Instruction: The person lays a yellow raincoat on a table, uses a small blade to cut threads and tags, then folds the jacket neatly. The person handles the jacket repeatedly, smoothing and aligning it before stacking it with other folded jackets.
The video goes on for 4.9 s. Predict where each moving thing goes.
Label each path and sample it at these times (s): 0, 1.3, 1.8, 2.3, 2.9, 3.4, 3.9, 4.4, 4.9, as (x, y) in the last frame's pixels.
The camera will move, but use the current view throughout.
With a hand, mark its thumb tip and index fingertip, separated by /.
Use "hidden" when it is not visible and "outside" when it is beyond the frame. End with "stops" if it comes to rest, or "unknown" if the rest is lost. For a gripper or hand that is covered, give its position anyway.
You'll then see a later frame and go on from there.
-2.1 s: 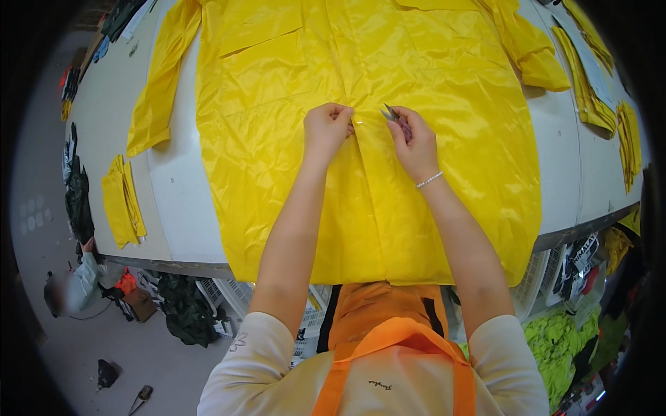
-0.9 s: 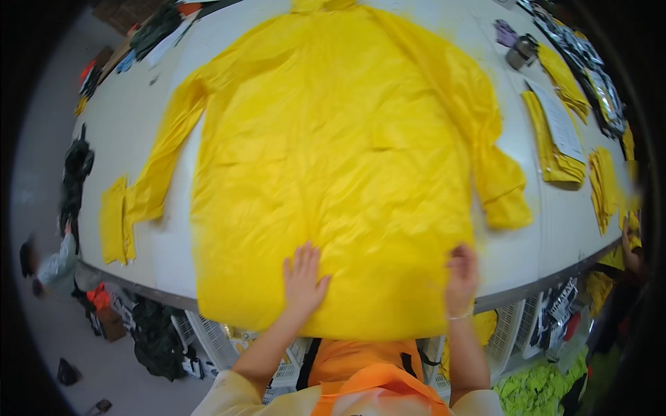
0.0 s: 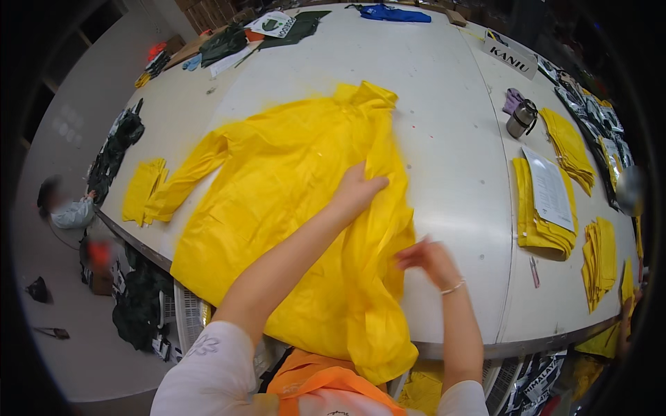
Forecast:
yellow raincoat: (302, 224) (98, 274) (224, 194) (261, 190) (282, 200) (313, 221) (342, 226) (384, 201) (430, 187)
left hand: (394, 181)/(390, 168) (111, 327)/(114, 321) (186, 254)/(175, 236) (201, 243)/(192, 224) (202, 238)/(194, 221) (194, 248)/(188, 232) (338, 232)/(339, 202) (443, 196)/(442, 196) (480, 180)/(481, 177)
right hand: (421, 241)/(402, 253) outside (281, 197)/(281, 169) (372, 196)/(399, 179) (444, 246)/(448, 256) (439, 357)/(440, 361) (461, 266)/(469, 267) (445, 249)/(445, 254) (477, 151)/(478, 152)

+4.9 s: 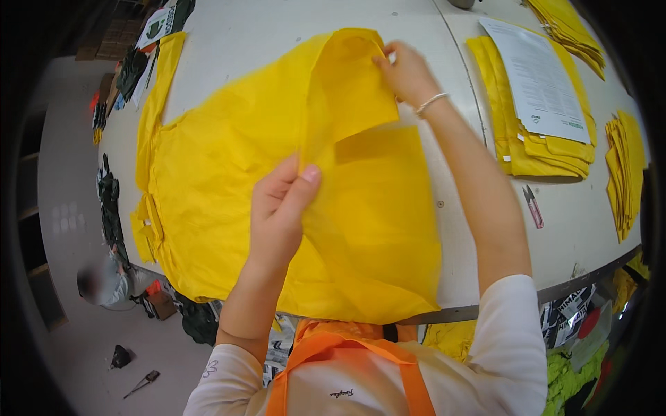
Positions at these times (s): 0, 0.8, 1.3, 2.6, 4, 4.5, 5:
yellow raincoat: (281, 182) (281, 171) (278, 183) (233, 222) (205, 211) (203, 222) (184, 217)
left hand: (311, 168)/(328, 147) (321, 162)/(301, 134) (335, 157)/(317, 128) (185, 288)/(187, 288) (177, 248)/(176, 248) (174, 251)/(173, 250) (166, 248)/(161, 242)
right hand: (376, 60)/(385, 57) (365, 12)/(358, 2) (407, 8)/outside (437, 300)/(455, 306) (286, 226)/(282, 210) (205, 279)/(212, 276) (248, 197)/(257, 178)

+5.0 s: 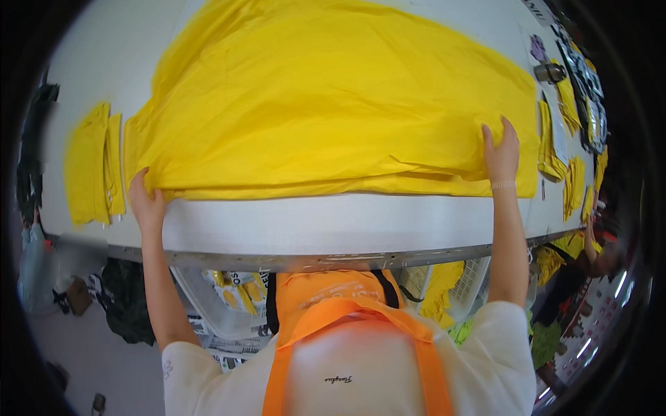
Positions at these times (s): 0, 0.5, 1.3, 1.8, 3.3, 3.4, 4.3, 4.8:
yellow raincoat: (333, 109) (383, 110) (340, 88) (351, 96) (284, 155) (279, 157) (339, 179) (355, 168)
left hand: (160, 181)/(151, 169) (288, 119)/(281, 88) (276, 101)/(262, 69) (235, 17)/(209, 16) (228, 211)/(211, 187) (230, 211)/(212, 187) (142, 170)/(143, 163) (268, 176)/(243, 138)
right hand: (486, 133)/(504, 125) (501, 167)/(502, 172) (465, 120)/(465, 97) (471, 49)/(461, 32) outside outside (567, 156)/(550, 160) (453, 178)/(459, 155)

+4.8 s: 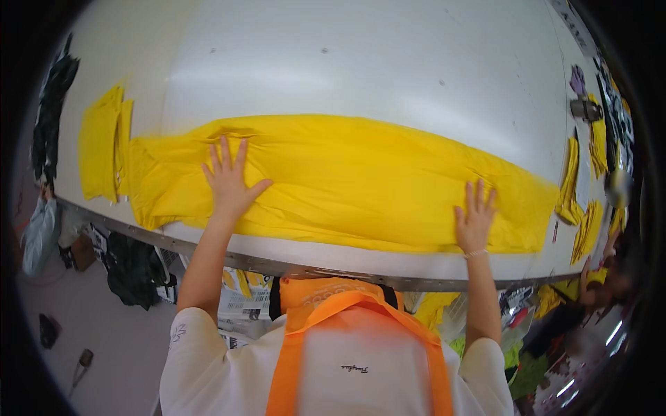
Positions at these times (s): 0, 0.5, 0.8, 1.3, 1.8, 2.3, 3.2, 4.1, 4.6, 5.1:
yellow raincoat: (354, 185) (403, 182) (374, 172) (337, 182) (196, 171) (245, 145) (211, 160) (173, 166) (194, 179) (217, 168)
left hand: (267, 180)/(244, 141) (294, 160)/(277, 118) (360, 178)/(345, 136) (363, 180)/(344, 137) (348, 191)/(331, 161) (350, 212)/(347, 197) (149, 189)/(159, 187) (137, 210)/(141, 194) (129, 235)/(152, 201) (167, 213)/(182, 207)
right hand: (458, 208)/(470, 185) (484, 213)/(508, 213) (502, 219)/(492, 210) (600, 215)/(592, 177) (187, 171)/(169, 154) (382, 101)/(390, 99) (186, 88)/(201, 76) (147, 100)/(150, 75) (150, 95)/(171, 66) (176, 107)/(201, 90)

